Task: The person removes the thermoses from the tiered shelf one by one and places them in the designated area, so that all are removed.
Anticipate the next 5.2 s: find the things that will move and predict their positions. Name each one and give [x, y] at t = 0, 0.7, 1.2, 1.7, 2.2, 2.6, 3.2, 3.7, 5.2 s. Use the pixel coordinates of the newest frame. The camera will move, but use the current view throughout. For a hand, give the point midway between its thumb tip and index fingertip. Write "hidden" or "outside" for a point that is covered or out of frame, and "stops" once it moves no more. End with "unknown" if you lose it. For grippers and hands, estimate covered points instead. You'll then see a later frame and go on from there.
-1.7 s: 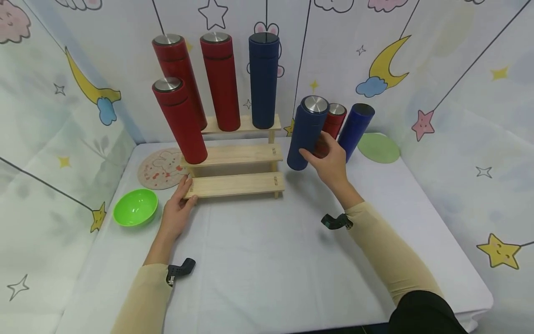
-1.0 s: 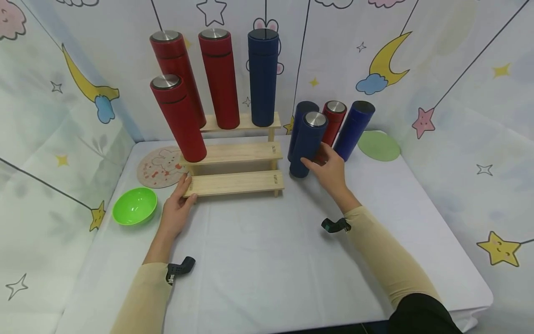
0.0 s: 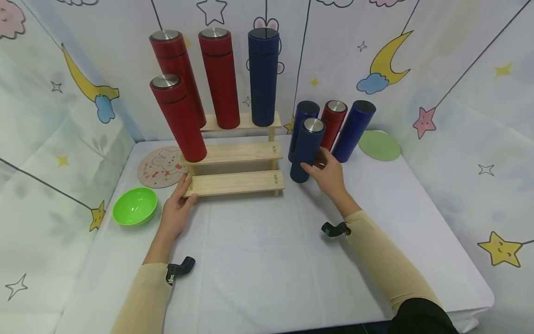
red thermos with silver lid: [180, 120] [180, 120] [180, 120] [180, 120] [180, 120] [180, 120] [179, 120] [184, 122] [283, 145]
right hand: [309, 154] [306, 104] [238, 119] [210, 129] [197, 128] [190, 126] [188, 126] [192, 127] [286, 153]

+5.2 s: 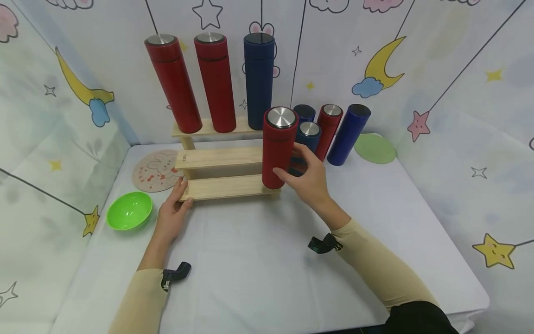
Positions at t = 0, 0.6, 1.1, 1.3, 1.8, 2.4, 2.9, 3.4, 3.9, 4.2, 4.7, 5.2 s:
red thermos with silver lid: [278, 148] [319, 155] [333, 150] [331, 152] [330, 155] [327, 165] stops
right hand: [282, 156] [325, 162] [338, 154] [335, 156] [333, 158] [341, 148] [346, 98] [305, 79] [278, 74] [266, 75] [262, 77] [262, 80]

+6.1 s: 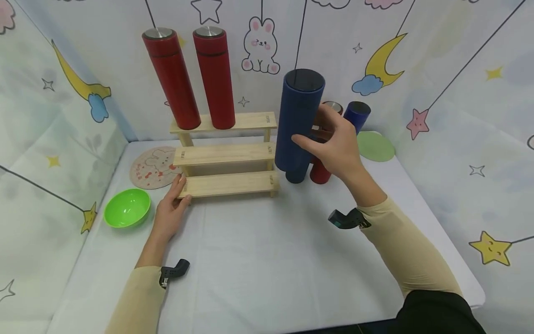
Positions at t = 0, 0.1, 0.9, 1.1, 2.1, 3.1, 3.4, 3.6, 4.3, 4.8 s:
blue thermos with dark lid: [296, 121] [303, 125] [354, 140] [360, 141] [362, 148] [358, 155] stops
right hand: [302, 120] [309, 123] [363, 137] [369, 139] [370, 143] [367, 152] [368, 151] [374, 141] [365, 93] [296, 79]

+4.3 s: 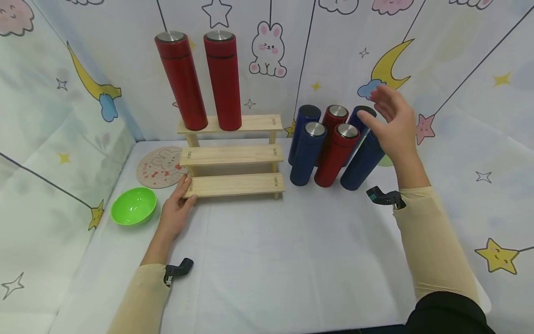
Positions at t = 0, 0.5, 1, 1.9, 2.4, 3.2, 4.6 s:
red thermos with silver lid: [224, 82] [224, 82] [224, 82] [227, 84] [257, 99] [304, 143] [311, 175]
right hand: [371, 97] [304, 82] [248, 83] [229, 88] [258, 105] [306, 148] [313, 179]

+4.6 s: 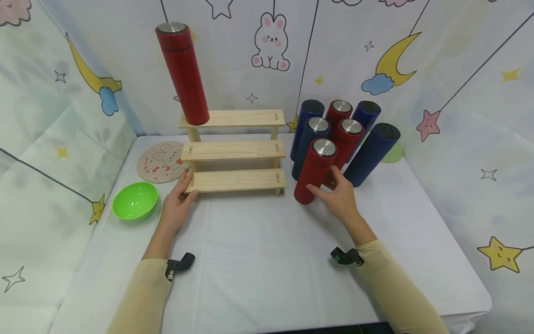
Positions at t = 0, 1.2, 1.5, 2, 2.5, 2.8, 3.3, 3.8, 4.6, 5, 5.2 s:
red thermos with silver lid: [184, 75] [184, 75] [184, 75] [184, 75] [184, 75] [184, 75] [184, 75] [184, 76] [221, 80] [252, 115] [269, 133]
right hand: [315, 176] [347, 105] [322, 75] [264, 62] [224, 63] [206, 69] [188, 77] [188, 82] [223, 90] [254, 120] [272, 140]

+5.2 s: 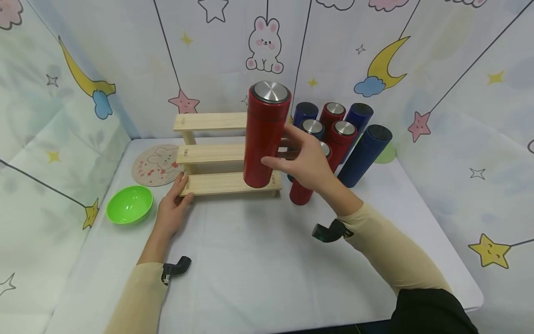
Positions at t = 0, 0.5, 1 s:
red thermos with silver lid: [264, 135] [301, 174] [339, 178]
right hand: [267, 141] [303, 180] [340, 183]

